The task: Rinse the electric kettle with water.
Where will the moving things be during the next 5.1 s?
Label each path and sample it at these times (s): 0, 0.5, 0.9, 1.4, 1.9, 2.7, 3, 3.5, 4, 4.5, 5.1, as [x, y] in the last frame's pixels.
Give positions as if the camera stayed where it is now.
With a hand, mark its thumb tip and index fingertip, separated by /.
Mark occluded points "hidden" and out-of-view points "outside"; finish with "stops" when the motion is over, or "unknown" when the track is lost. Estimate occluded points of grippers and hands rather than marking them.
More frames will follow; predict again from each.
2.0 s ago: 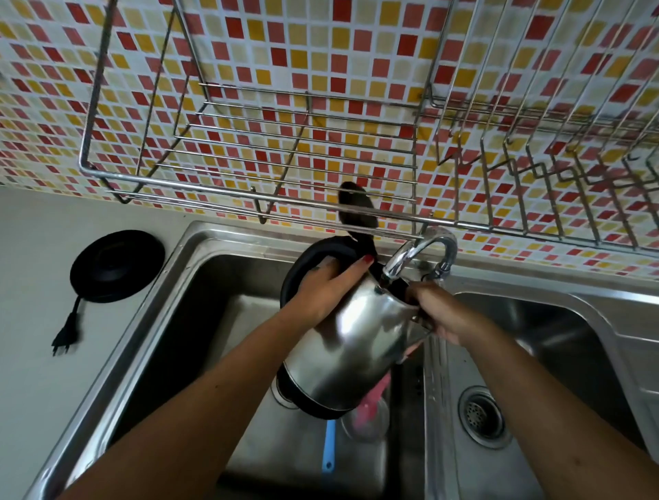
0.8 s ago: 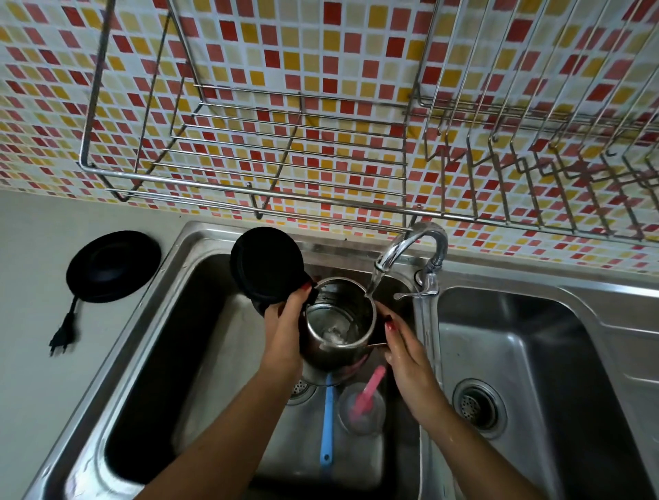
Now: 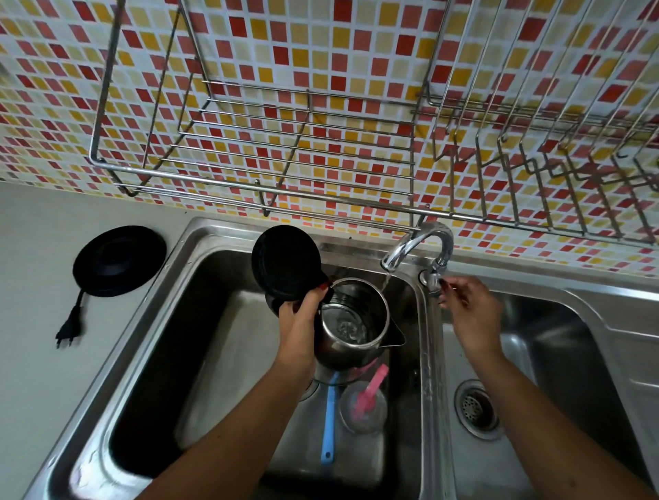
steel electric kettle with black lid and handle: [341, 325] [284, 335] [272, 352] [235, 360] [179, 323] [184, 328] [268, 341] [333, 316] [351, 318] [336, 321] [331, 321]
left hand: [324, 288]/[324, 283] [268, 312]/[264, 305] [260, 332]/[251, 316] [286, 355]/[241, 317] [278, 387]/[254, 335] [274, 371]/[243, 336] [269, 306]/[253, 295] [326, 288]/[328, 276] [343, 286]/[343, 275] [355, 240]/[342, 260] [332, 243]/[321, 261]
right hand: [449, 287]/[450, 281] [322, 331]/[322, 302] [316, 340]/[312, 313] [372, 339]/[373, 317] [400, 388]/[430, 360] [407, 380]/[429, 353] [424, 289]/[442, 273] [386, 304]/[377, 287] [385, 293]/[374, 291] [388, 278]/[379, 278] [374, 271]/[363, 275]

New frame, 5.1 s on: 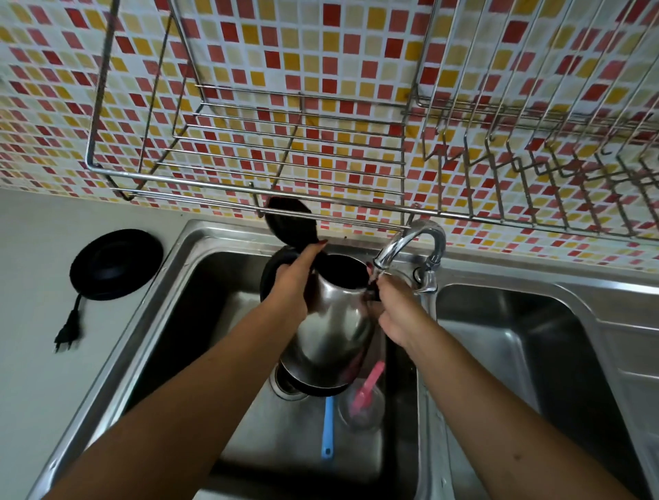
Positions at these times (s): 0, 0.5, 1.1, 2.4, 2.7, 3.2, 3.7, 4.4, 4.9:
steel electric kettle with black lid and handle: [327, 320] [337, 325] [340, 328] outside [196, 435] [175, 390] [172, 391] [208, 433] [181, 427]
left hand: [327, 242]/[316, 260] [334, 283]/[320, 282] [336, 287]/[318, 280] [304, 386]/[272, 359] [287, 391]/[261, 344] [273, 404]/[256, 347] [276, 411]/[252, 354] [212, 369]/[208, 362] [197, 390]/[209, 385]
right hand: [369, 269]/[358, 273] [386, 294]/[371, 288] [453, 288]/[450, 287] [393, 370]/[405, 343] [400, 398]/[426, 368] [400, 397]/[428, 367] [399, 398]/[429, 367] [265, 382]/[263, 377] [250, 392]/[250, 386]

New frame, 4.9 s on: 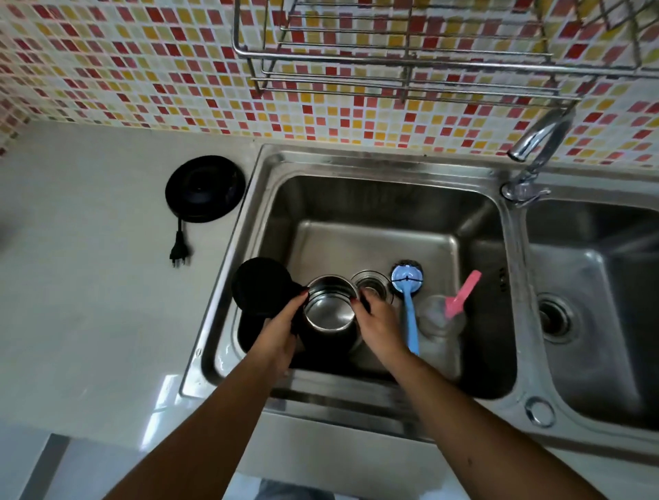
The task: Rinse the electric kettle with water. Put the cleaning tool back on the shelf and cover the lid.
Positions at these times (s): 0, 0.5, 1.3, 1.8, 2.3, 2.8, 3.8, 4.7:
steel electric kettle with black lid and handle: [321, 314] [316, 310] [355, 309] [355, 309] [355, 309] [355, 309] [326, 310] [257, 221]
blue dish brush: [409, 302] [409, 302] [409, 302] [412, 302] [421, 195] outside [358, 19] [358, 19]
clear spray bottle with pink nozzle: [448, 310] [448, 310] [448, 310] [450, 313] [583, 171] outside outside outside
left hand: [308, 295]/[312, 294] [287, 300]/[254, 280] [419, 330]/[414, 304] [422, 323]/[423, 330] [408, 268]/[414, 282] [347, 13]/[349, 49] [278, 274]/[289, 288] [230, 199]/[239, 195]
right hand: [353, 299]/[349, 294] [355, 283]/[358, 280] [465, 306]/[477, 295] [451, 305]/[453, 296] outside outside [361, 271]/[375, 263] [287, 192]/[298, 170]

